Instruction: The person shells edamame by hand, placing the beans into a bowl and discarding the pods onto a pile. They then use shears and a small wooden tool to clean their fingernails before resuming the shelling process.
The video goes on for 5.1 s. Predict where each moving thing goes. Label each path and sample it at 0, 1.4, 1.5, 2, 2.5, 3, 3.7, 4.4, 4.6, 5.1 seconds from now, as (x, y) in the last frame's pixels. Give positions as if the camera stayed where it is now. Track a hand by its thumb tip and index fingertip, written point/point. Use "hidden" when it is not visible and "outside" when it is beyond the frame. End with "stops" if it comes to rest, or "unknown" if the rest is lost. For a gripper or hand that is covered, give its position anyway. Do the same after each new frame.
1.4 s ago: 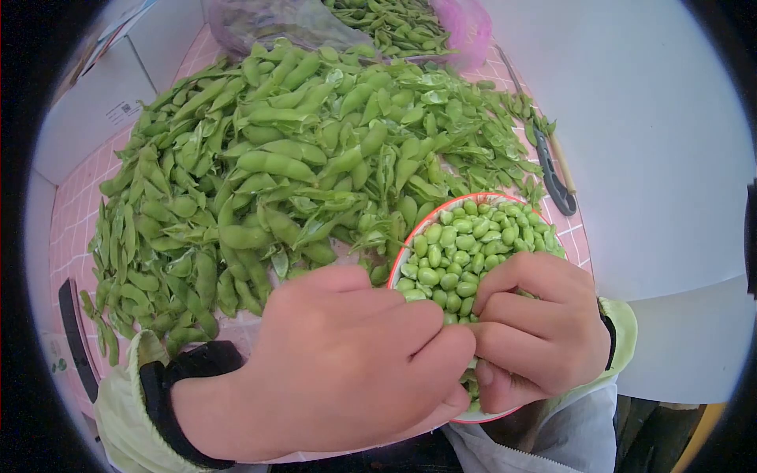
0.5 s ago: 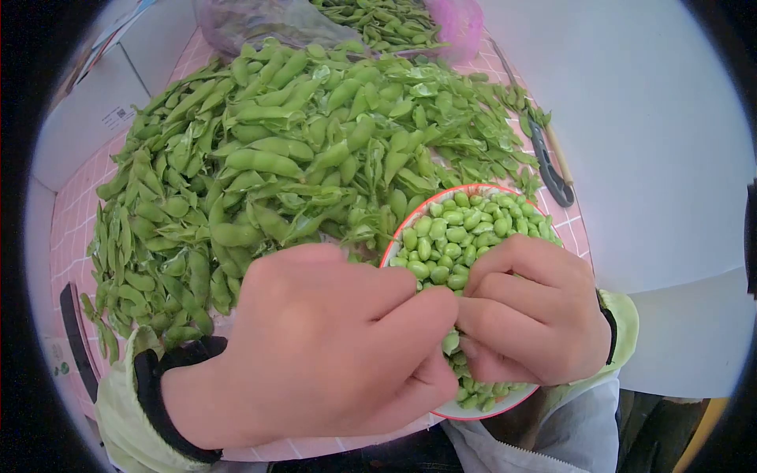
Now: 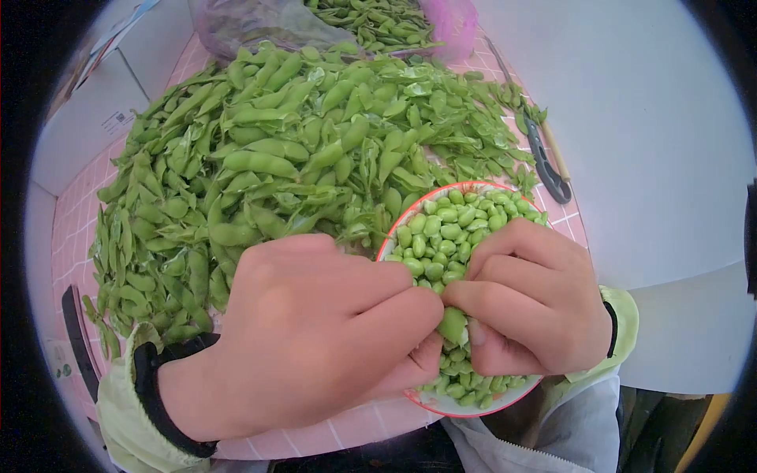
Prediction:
green edamame pod: (452, 325) (444, 271) (394, 231) hidden hidden hidden hidden hidden hidden hidden
left hand: (398, 337)/(419, 312) (399, 297)/(401, 278) (367, 257)/(354, 247) (312, 232)/(299, 176) (336, 228)/(307, 195) (327, 222)/(304, 137) (338, 234)/(304, 136) (379, 252)/(311, 140) unknown
right hand: (476, 312)/(458, 290) (481, 294)/(470, 271) (484, 288)/(472, 265) (557, 225)/(555, 177) (714, 143)/(696, 137) unknown

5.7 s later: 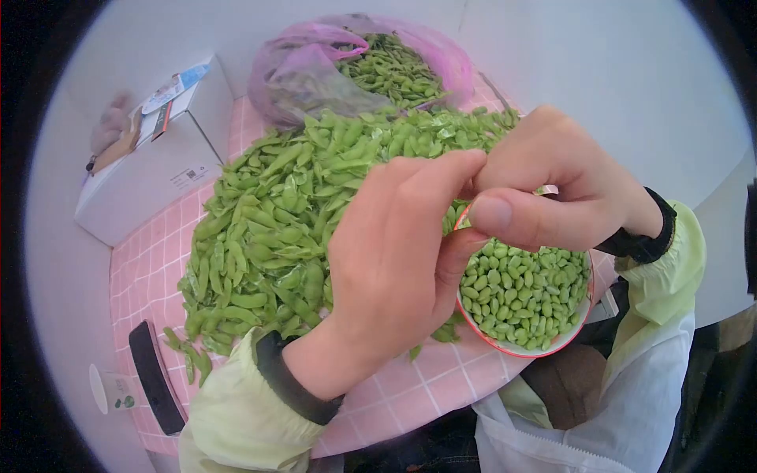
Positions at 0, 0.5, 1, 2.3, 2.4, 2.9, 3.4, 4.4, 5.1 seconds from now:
left hand: (486, 215)/(478, 149) (461, 210)/(448, 148) (452, 213)/(470, 135) (436, 210)/(466, 123) (434, 210)/(465, 122) (441, 213)/(470, 121) (476, 223)/(489, 116) (485, 220)/(459, 113) (475, 213)/(457, 126)
right hand: (478, 215)/(533, 236) (481, 120)/(511, 219) (534, 75)/(520, 176) (495, 101)/(483, 154) (492, 102)/(482, 154) (504, 111)/(499, 149) (519, 115)/(512, 152) (521, 121)/(506, 154) (509, 127)/(513, 152)

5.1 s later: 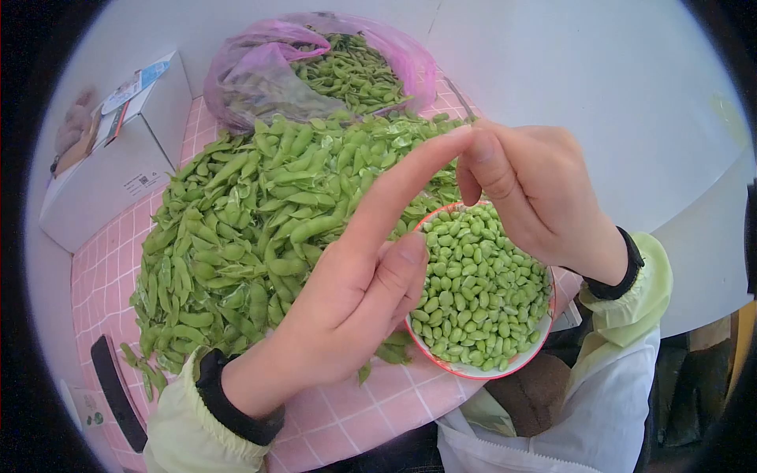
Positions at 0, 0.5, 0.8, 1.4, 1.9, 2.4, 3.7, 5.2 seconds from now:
small wooden-handled blade tool: hidden hidden hidden hidden (508, 154) (518, 161) (558, 137) (556, 137)
left hand: (421, 241)/(407, 140) (429, 245)/(415, 149) (415, 239)/(406, 143) (382, 240)/(383, 207) (378, 251)/(379, 231) (372, 255)/(378, 230) (367, 273)/(380, 229) (372, 291)/(384, 231)
right hand: (466, 144)/(470, 170) (473, 153)/(491, 176) (466, 150)/(490, 171) (498, 116)/(490, 111) (500, 169)/(500, 144) (526, 152)/(528, 139) (553, 110)/(534, 128) (538, 117)/(549, 125)

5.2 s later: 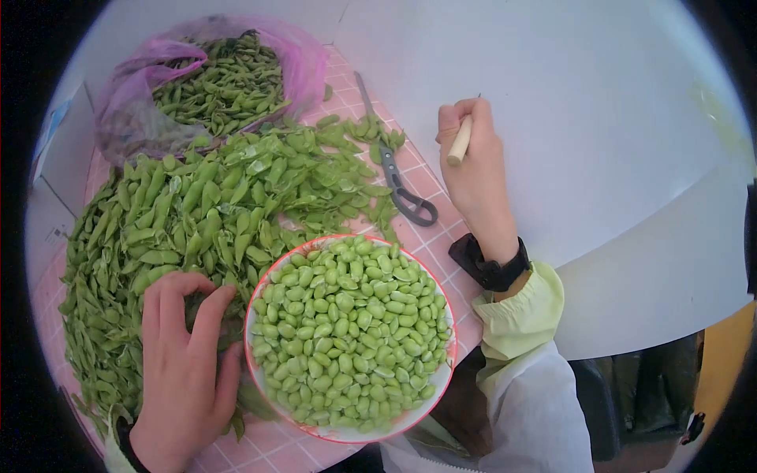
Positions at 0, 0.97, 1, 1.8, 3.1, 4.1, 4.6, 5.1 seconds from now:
small wooden-handled blade tool: (464, 134) (461, 125) (458, 127) (449, 139) (452, 145) (458, 127) stops
right hand: (436, 111)/(455, 119) (447, 117)/(455, 116) (445, 118)/(451, 117) (433, 122)/(443, 135) (430, 118)/(428, 117) (452, 116)/(444, 103) (433, 119)/(431, 129) (438, 124)/(433, 128)

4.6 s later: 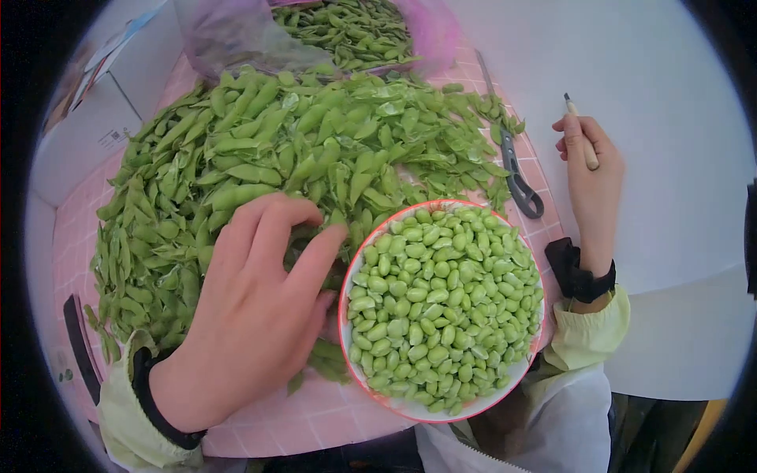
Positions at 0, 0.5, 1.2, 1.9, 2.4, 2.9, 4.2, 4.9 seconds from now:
small wooden-handled blade tool: (581, 131) (581, 132) (583, 130) (582, 132) (581, 133) (577, 136) (595, 136) (550, 139)
right hand: (570, 119)/(561, 128) (572, 125)/(564, 127) (576, 123)/(566, 126) (574, 125)/(563, 128) (574, 125)/(562, 129) (568, 129)/(558, 134) (588, 127)/(574, 129) (548, 145)/(535, 133)

